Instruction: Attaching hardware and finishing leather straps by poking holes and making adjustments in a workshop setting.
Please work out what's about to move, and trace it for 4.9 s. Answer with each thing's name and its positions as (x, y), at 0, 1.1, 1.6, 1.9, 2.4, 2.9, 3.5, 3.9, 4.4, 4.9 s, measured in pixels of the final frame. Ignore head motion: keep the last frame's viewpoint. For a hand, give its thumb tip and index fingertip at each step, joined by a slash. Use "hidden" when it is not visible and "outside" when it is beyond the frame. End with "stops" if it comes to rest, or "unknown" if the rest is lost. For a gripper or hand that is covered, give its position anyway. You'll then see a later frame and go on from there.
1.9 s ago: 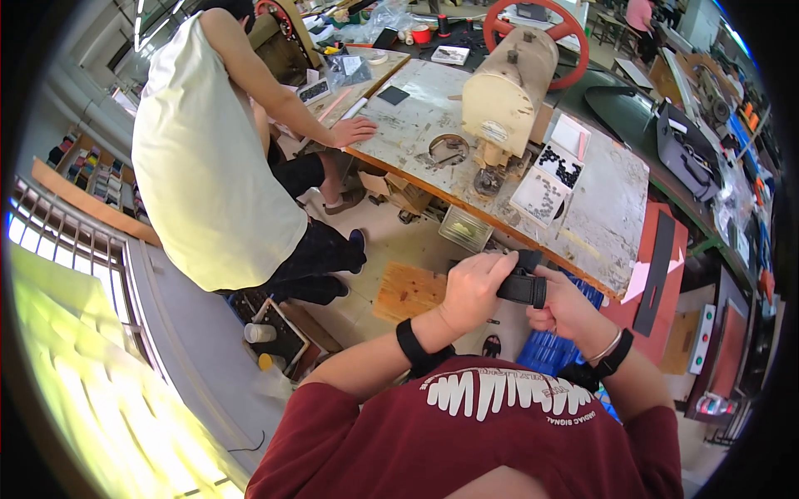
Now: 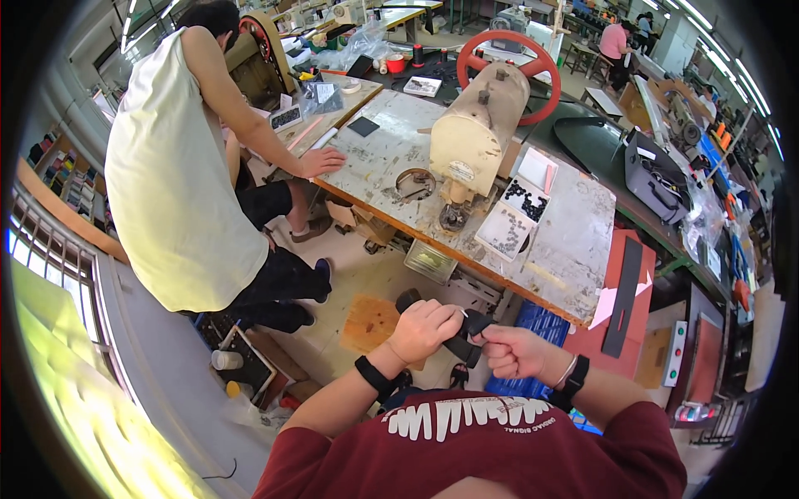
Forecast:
thin metal awl: (467, 317) hidden (511, 297) (507, 292) (501, 283) (528, 252) (481, 291) (459, 297) (440, 299) (436, 309)
black leather strap: (474, 322) (471, 316) (447, 292) (479, 314) (487, 292) (507, 257) (456, 290) (434, 303) (419, 305) (418, 304)
bunch of black leather straps: (459, 346) (462, 335) (431, 278) (460, 307) (461, 280) (482, 296) (436, 295) (401, 303) (384, 304) (394, 311)
left hand: (448, 327)/(458, 312) (454, 321)/(460, 309) (444, 289)/(432, 285) (475, 320)/(475, 314) (484, 284)/(478, 281) (501, 310)/(496, 302) (460, 294)/(458, 295) (426, 301)/(425, 301) (412, 306)/(412, 301) (422, 315)/(418, 312)
right hand: (486, 331)/(477, 341) (476, 315)/(476, 313) (516, 320)/(515, 310) (489, 333)/(492, 307) (501, 302)/(502, 311) (526, 264)/(523, 271) (484, 313)/(485, 315) (465, 315)/(463, 320) (448, 320)/(449, 323) (471, 336)/(452, 310)

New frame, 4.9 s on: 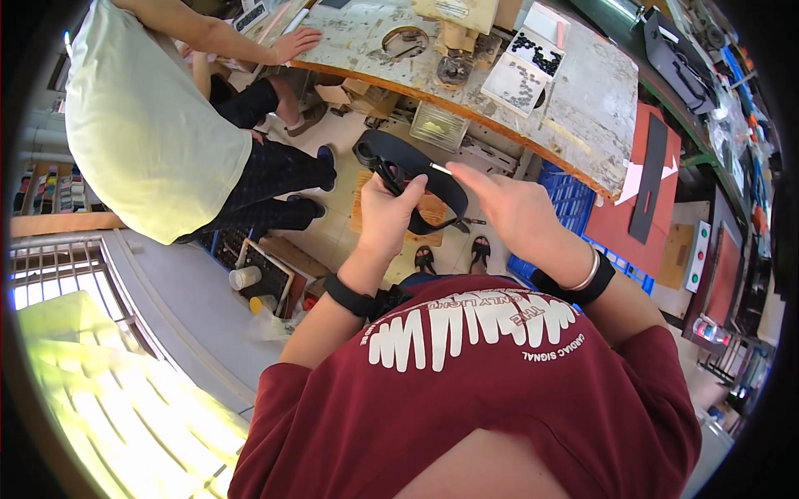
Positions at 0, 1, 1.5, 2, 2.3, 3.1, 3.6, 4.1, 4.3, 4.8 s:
thin metal awl: (441, 168) (448, 204) (445, 199) (440, 194) (431, 204) (432, 175) (443, 180) (468, 210) (466, 204) (459, 187)
black leather strap: (418, 165) (384, 152) (397, 158) (357, 162) (370, 180) (395, 181) (406, 173) (413, 190) (426, 176) (430, 171)
bunch of black leather straps: (390, 177) (433, 219) (396, 204) (430, 223) (417, 230) (343, 181) (369, 194) (361, 190) (393, 197) (402, 192)
left hand: (424, 178)/(419, 175) (438, 218)/(428, 207) (427, 207)/(412, 196) (410, 215)/(418, 199) (414, 206)/(406, 202) (375, 175)/(366, 171) (399, 188)/(392, 186) (392, 180)/(387, 186) (434, 197)/(424, 200) (436, 200)/(430, 186)
right hand: (487, 200)/(460, 168) (459, 223)/(456, 216) (468, 213)/(458, 225) (457, 209)/(453, 208) (445, 213)/(436, 224) (456, 207)/(454, 195) (456, 203)/(462, 209) (459, 221)/(462, 224) (457, 211)/(462, 214) (503, 212)/(486, 189)

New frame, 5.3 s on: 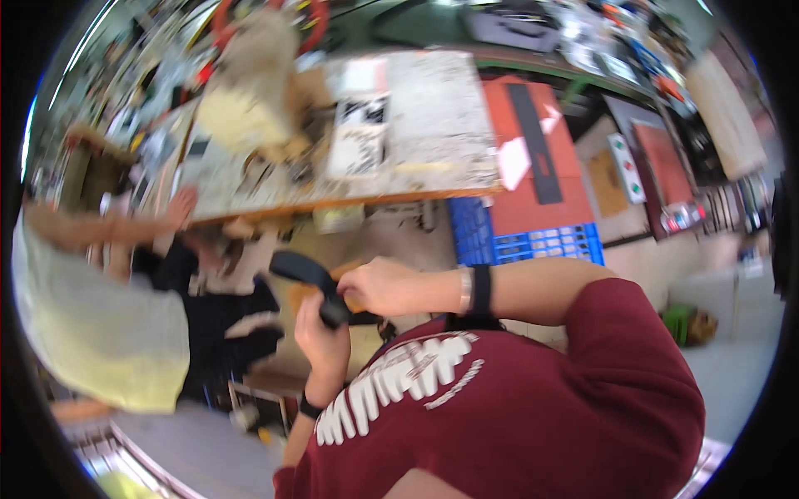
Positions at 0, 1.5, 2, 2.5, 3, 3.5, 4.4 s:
thin metal awl: hidden hidden hidden (449, 80) (396, 135) (302, 254) (301, 277)
black leather strap: (306, 271) (456, 139) outside (433, 80) stops
black leather strap: hidden hidden hidden hidden hidden (298, 292) (284, 259)
bunch of black leather straps: (333, 312) (374, 317) (382, 268) (378, 218) (312, 237) (264, 289) (296, 299)
left hand: (334, 310)/(319, 293) (394, 345)/(402, 319) (399, 287)/(396, 278) (393, 227)/(392, 224) (322, 231)/(328, 216) (295, 293)/(293, 283) (295, 289)/(274, 268)
right hand: (353, 297)/(347, 293) (488, 154)/(475, 132) outside (449, 95)/(446, 93) (336, 239)/(339, 236) (320, 274)/(317, 265) (318, 283)/(303, 286)

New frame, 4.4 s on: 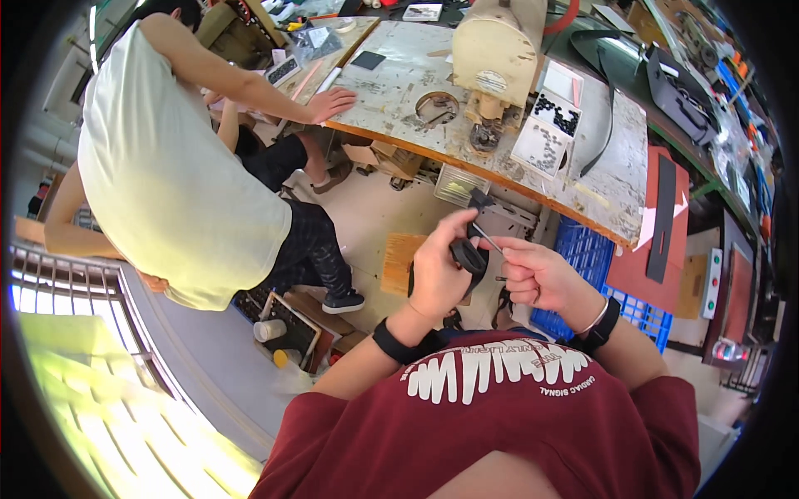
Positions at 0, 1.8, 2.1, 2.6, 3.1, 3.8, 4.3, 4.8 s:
thin metal awl: (488, 238) hidden hidden (491, 216) (504, 213) (495, 225) (495, 251) (469, 159)
black leather strap: (476, 212) (481, 222) (505, 217) (504, 221) (524, 211) (497, 206) (395, 217) (455, 221)
bunch of black leather straps: (468, 257) (471, 257) (486, 257) (492, 245) (495, 250) (480, 240) (374, 184) (420, 195)
left hand: (468, 246)/(463, 216) (458, 253)/(464, 225) (475, 252)/(478, 222) (455, 227)/(467, 214) (483, 245)/(485, 224) (471, 234)/(469, 226) (399, 189)/(386, 186) (447, 204)/(439, 200)
right hand: (507, 252)/(483, 247) (496, 242)/(492, 232) (506, 233)/(497, 230) (532, 241)/(517, 254) (537, 248)/(522, 244) (511, 234)/(504, 240) (523, 256)/(511, 271) (472, 195)/(464, 188)

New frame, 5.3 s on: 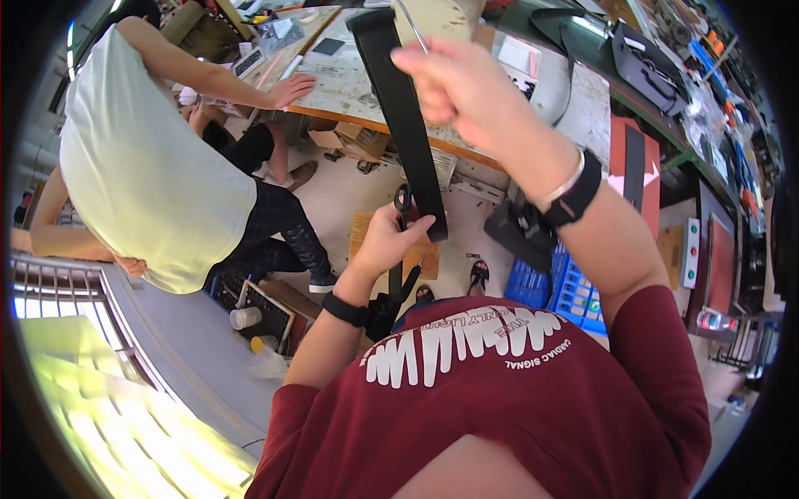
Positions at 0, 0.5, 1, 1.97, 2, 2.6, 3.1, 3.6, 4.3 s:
thin metal awl: (413, 27) (431, 178) (437, 157) (434, 178) (435, 178) hidden hidden (446, 266) (456, 220)
black leather strap: (402, 125) (407, 181) (409, 181) (426, 182) (424, 176) (412, 82) (456, 119) (423, 146) (374, 162)
bunch of black leather straps: (402, 206) (369, 182) (377, 176) (389, 174) (396, 177) (432, 214) (438, 243) (337, 226) (345, 182)
left hand: (432, 221)/(429, 218) (403, 177)/(407, 177) (418, 190)/(410, 186) (425, 185)/(416, 178) (426, 186)/(416, 178) (423, 213)/(430, 188) (433, 245)/(439, 223) (340, 226)/(332, 223) (374, 183)/(376, 179)
right hand: (398, 59)/(411, 73) (442, 190)/(434, 184) (474, 196)/(461, 165) (476, 211)/(455, 177) (477, 211)/(455, 176) (451, 203)/(442, 192) (456, 243)/(454, 248) (462, 277)/(459, 281) (449, 241)/(448, 226)

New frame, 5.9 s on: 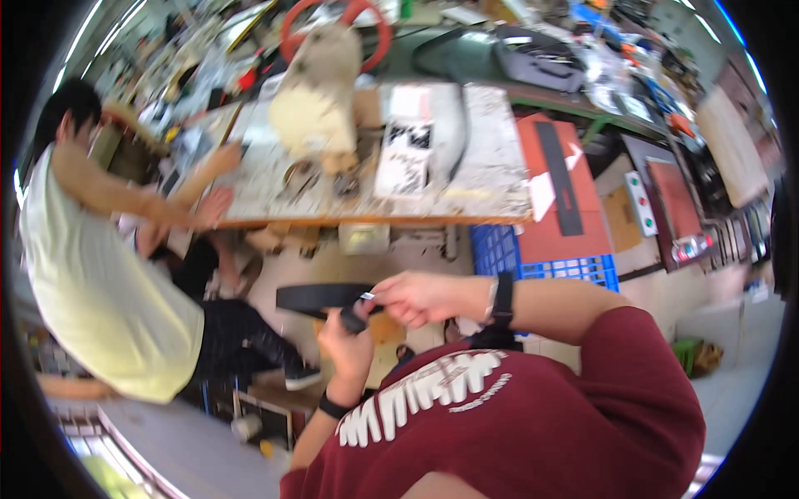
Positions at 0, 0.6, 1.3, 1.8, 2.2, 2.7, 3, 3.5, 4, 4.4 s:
thin metal awl: (368, 296) hidden hidden hidden (489, 72) (442, 164) (400, 247) (380, 266) (387, 274) (381, 267)
black leather strap: (318, 297) (361, 275) (441, 227) (505, 30) (469, 67) (449, 109) stops
bunch of black leather straps: (353, 321) (377, 308) (384, 279) (432, 301) (391, 248) (384, 235) (388, 253) (369, 252) (383, 273) (377, 268)
left hand: (355, 303)/(348, 308) (377, 309)/(364, 295) (414, 285)/(410, 270) (433, 315)/(445, 314) (394, 247)/(396, 240) (385, 236)/(380, 229) (388, 253)/(383, 242) (373, 269)/(359, 246) (382, 287)/(368, 259) (378, 276)/(362, 249)
right hand: (375, 299)/(371, 312) (399, 310)/(396, 311) (456, 261)/(453, 252) outside (488, 82)/(483, 85) (460, 205)/(447, 187) (435, 258)/(417, 241) (399, 270)/(394, 281) (404, 282)/(407, 294) (395, 278)/(400, 284)

